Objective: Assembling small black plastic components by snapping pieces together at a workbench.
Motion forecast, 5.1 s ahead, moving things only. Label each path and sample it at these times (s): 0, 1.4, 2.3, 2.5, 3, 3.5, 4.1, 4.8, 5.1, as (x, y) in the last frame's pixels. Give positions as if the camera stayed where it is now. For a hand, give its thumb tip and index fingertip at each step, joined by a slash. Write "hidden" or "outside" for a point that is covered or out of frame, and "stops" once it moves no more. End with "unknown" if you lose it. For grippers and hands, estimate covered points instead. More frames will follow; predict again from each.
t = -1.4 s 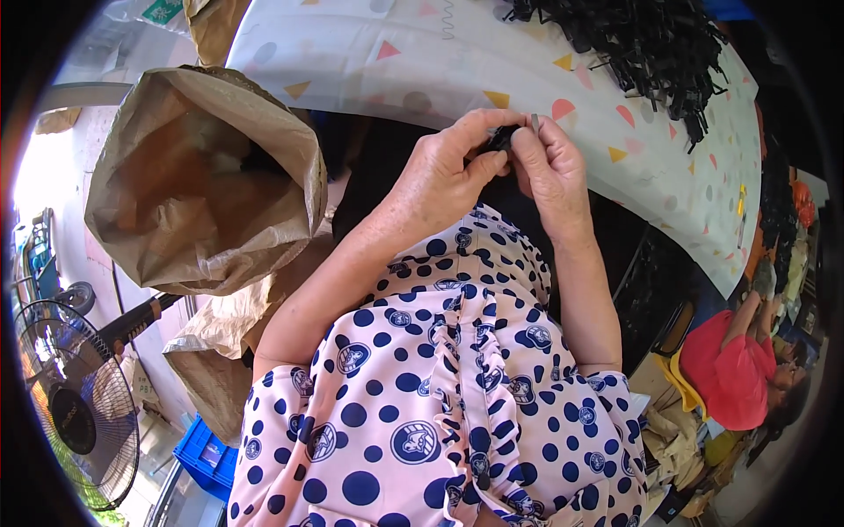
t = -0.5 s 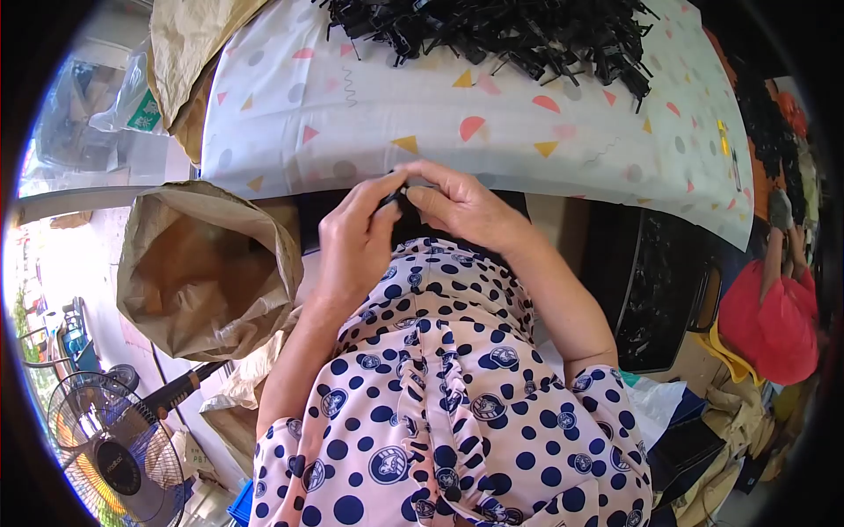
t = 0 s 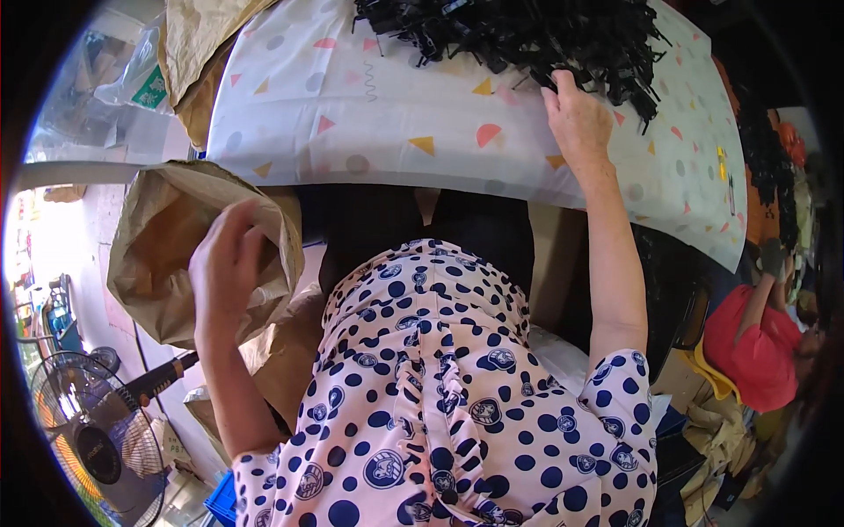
small metal blade: hidden hidden (473, 160) (492, 160) (464, 154) (466, 166) (467, 180) hidden hidden
black plastic part: hidden (441, 174) (419, 142) (417, 157) (443, 188) (450, 180) (460, 180) (446, 185) (437, 208)
left hand: (247, 231)/(245, 205) (449, 186)/(442, 161) (434, 158)/(432, 134) (409, 150)/(420, 128) (434, 184)/(455, 158) (448, 197)/(459, 161) (457, 191)/(469, 160) (434, 164)/(452, 157) (437, 164)/(449, 173)
right hand: (544, 92)/(557, 78) (459, 182)/(454, 183) (471, 167)/(462, 163) (467, 167)/(459, 163) (456, 166)/(435, 159) (469, 166)/(452, 163) (472, 181)/(453, 169) (581, 95)/(595, 96) (562, 107)/(569, 109)

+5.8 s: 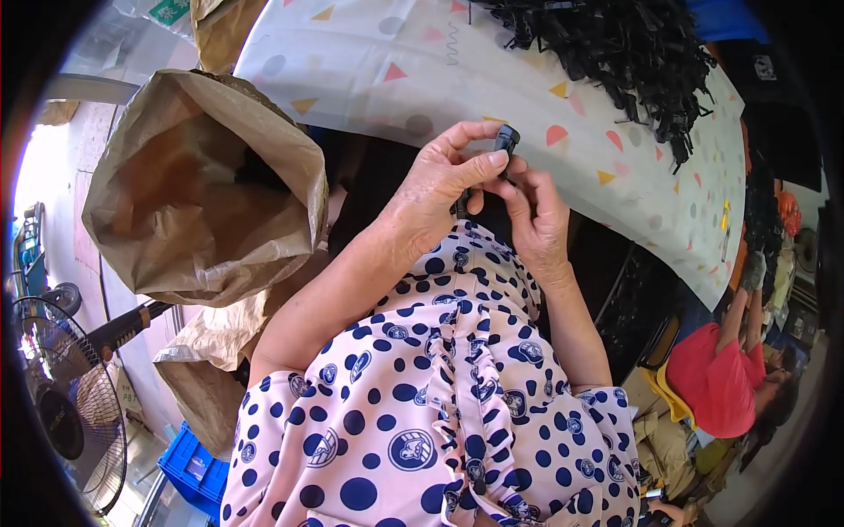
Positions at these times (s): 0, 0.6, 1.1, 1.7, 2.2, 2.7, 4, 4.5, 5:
small metal blade: hidden (524, 167) (515, 161) (538, 144) (528, 162) (519, 177) hidden hidden (520, 147)
black plastic part: (505, 145) (514, 165) (509, 161) (499, 157) (504, 166) (513, 173) hidden hidden hidden
black plastic part: hidden hidden hidden hidden hidden hidden (573, 98) (520, 114) (511, 141)
left hand: (500, 154)/(504, 128) (510, 178)/(523, 147) (504, 167)/(521, 145) (489, 154)/(504, 131) (507, 188)/(518, 154) (513, 189)/(520, 165) (450, 155)/(447, 94) (518, 121)/(520, 103) (509, 159)/(513, 129)
right hand: (509, 185)/(510, 170) (531, 169)/(514, 153) (524, 162)/(508, 146) (525, 156)/(514, 144) (529, 168)/(509, 175) (522, 182)/(508, 181) (578, 131)/(577, 125) (522, 154)/(522, 141) (527, 146)/(507, 130)

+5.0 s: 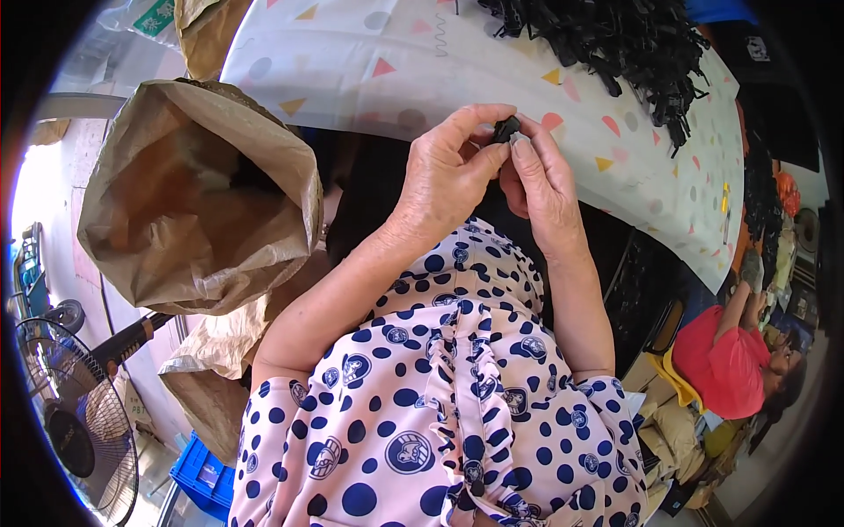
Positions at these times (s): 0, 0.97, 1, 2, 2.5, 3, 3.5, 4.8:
small metal blade: (514, 137) (563, 147) (564, 147) (509, 158) hidden hidden hidden (501, 150)
black plastic part: (505, 130) (503, 126) (504, 128) (501, 154) (476, 132) (504, 198) (478, 187) hidden
black plastic part: hidden hidden hidden hidden hidden (639, 98) (525, 161) (494, 149)
left hand: (504, 149)/(507, 118) (502, 129)/(504, 99) (502, 131)/(505, 102) (501, 172)/(505, 146) (491, 122)/(488, 123) (514, 159)/(517, 171) (498, 125)/(537, 150) (490, 163)/(500, 138)
right hand: (522, 135)/(500, 120) (549, 152)/(534, 140) (549, 152)/(535, 141) (514, 161)/(499, 164) (579, 99)/(592, 90) (634, 104)/(642, 124) (544, 166)/(537, 137) (505, 156)/(493, 157)

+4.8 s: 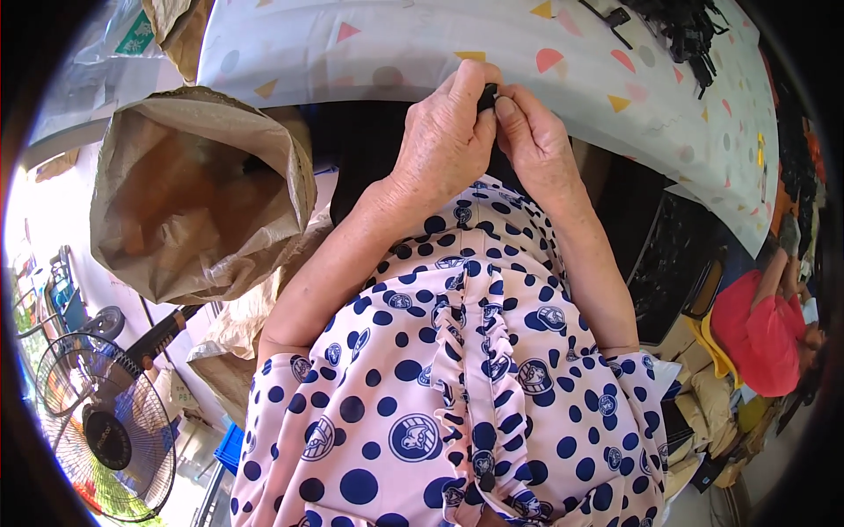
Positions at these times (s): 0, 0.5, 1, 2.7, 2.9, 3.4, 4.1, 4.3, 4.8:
small metal blade: (496, 97) (567, 108) (546, 95) hidden hidden hidden (478, 112) (477, 109) (508, 106)
black plastic part: (487, 97) (493, 97) (515, 123) (206, 192) hidden hidden hidden hidden hidden
black plastic part: (617, 17) (617, 17) (617, 17) (615, 21) (613, 27) (486, 59) (463, 106) (465, 108) (473, 95)
left hand: (485, 113)/(491, 84) (488, 91)/(502, 60) (517, 126)/(535, 92) (196, 205)/(200, 174) (215, 188)/(209, 172) (458, 59)/(480, 42) (470, 127)/(472, 91) (470, 127)/(475, 93) (464, 113)/(475, 81)
right hand: (500, 103)/(489, 106) (550, 112)/(529, 104) (534, 106)/(506, 94) (619, 44)/(626, 33) (608, 50)/(612, 43) (490, 107)/(494, 93) (483, 110)/(461, 96) (480, 107)/(460, 95) (494, 114)/(478, 97)

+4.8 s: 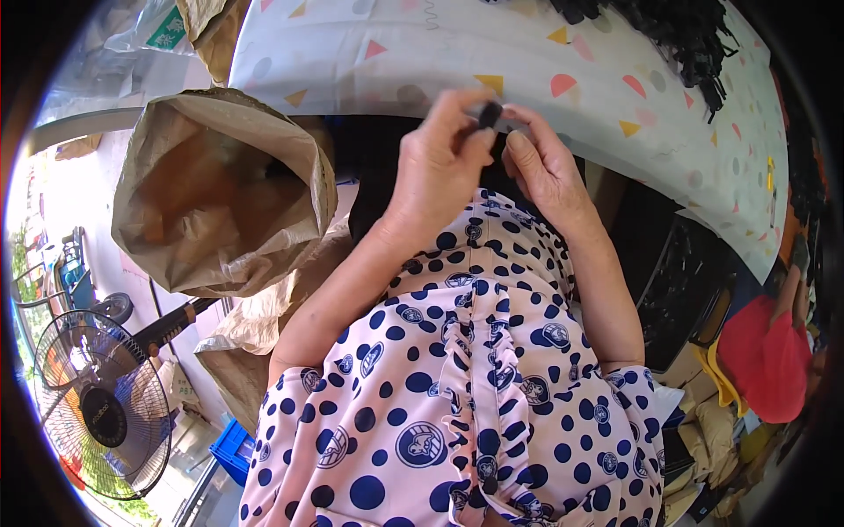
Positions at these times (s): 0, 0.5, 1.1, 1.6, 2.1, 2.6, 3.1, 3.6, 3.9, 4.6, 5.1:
small metal blade: (521, 128) (550, 127) hidden hidden hidden hidden hidden hidden hidden (492, 134) (487, 137)
black plastic part: (488, 116) (507, 133) (491, 148) (473, 142) (498, 133) (487, 174) hidden hidden hidden hidden hidden
black plastic part: hidden hidden hidden hidden hidden (692, 88) (535, 25) (465, 118) (470, 125) (485, 137) (479, 137)
left hand: (480, 133)/(491, 103) (496, 132)/(507, 101) (496, 168)/(506, 133) (476, 158)/(478, 134) (499, 140)/(495, 134) (481, 137)/(489, 153) (472, 125)/(469, 98) (489, 136)/(472, 97) (485, 144)/(483, 109) (486, 155)/(486, 128) (479, 152)/(479, 127)
right hand: (508, 135)/(494, 118) (531, 135)/(521, 128) (503, 149)/(504, 158) (493, 151)/(484, 146) (608, 122)/(608, 107) (688, 114)/(688, 103) (562, 28)/(558, 28) (480, 107)/(478, 110) (495, 117)/(489, 126) (496, 140)/(488, 147) (488, 143)/(480, 149)

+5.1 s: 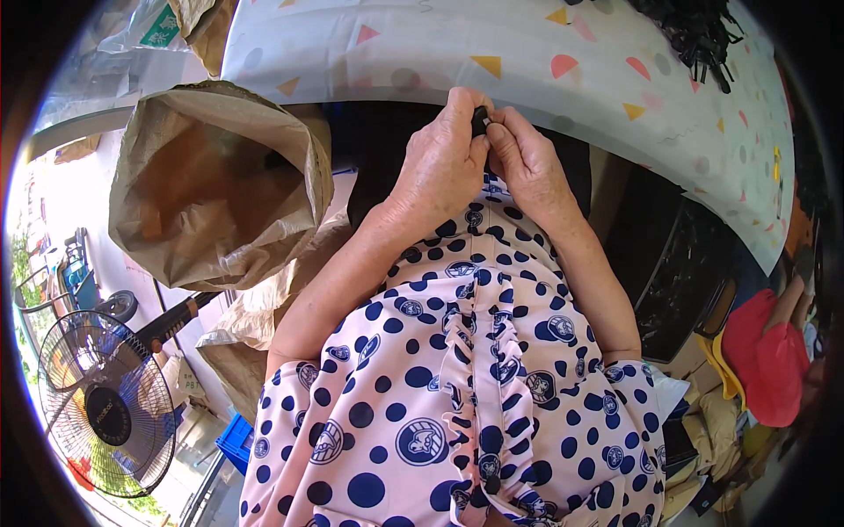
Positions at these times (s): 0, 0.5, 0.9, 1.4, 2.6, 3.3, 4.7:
small metal blade: (487, 121) (507, 111) (532, 101) (532, 110) hidden hidden (471, 30)
black plastic part: (479, 121) (460, 102) (480, 116) (496, 129) (298, 125) hidden hidden
black plastic part: hidden hidden hidden hidden hidden outside (458, 33)
left hand: (479, 137)/(479, 111) (480, 118)/(476, 96) (473, 112)/(493, 85) (504, 145)/(516, 106) (313, 135)/(311, 99) (414, 67)/(407, 17) (467, 54)/(459, 24)
right hand: (488, 127)/(481, 134) (504, 116)/(486, 112) (518, 108)/(501, 108) (513, 115)/(498, 103) (491, 40)/(492, 18) outside (475, 32)/(476, 46)

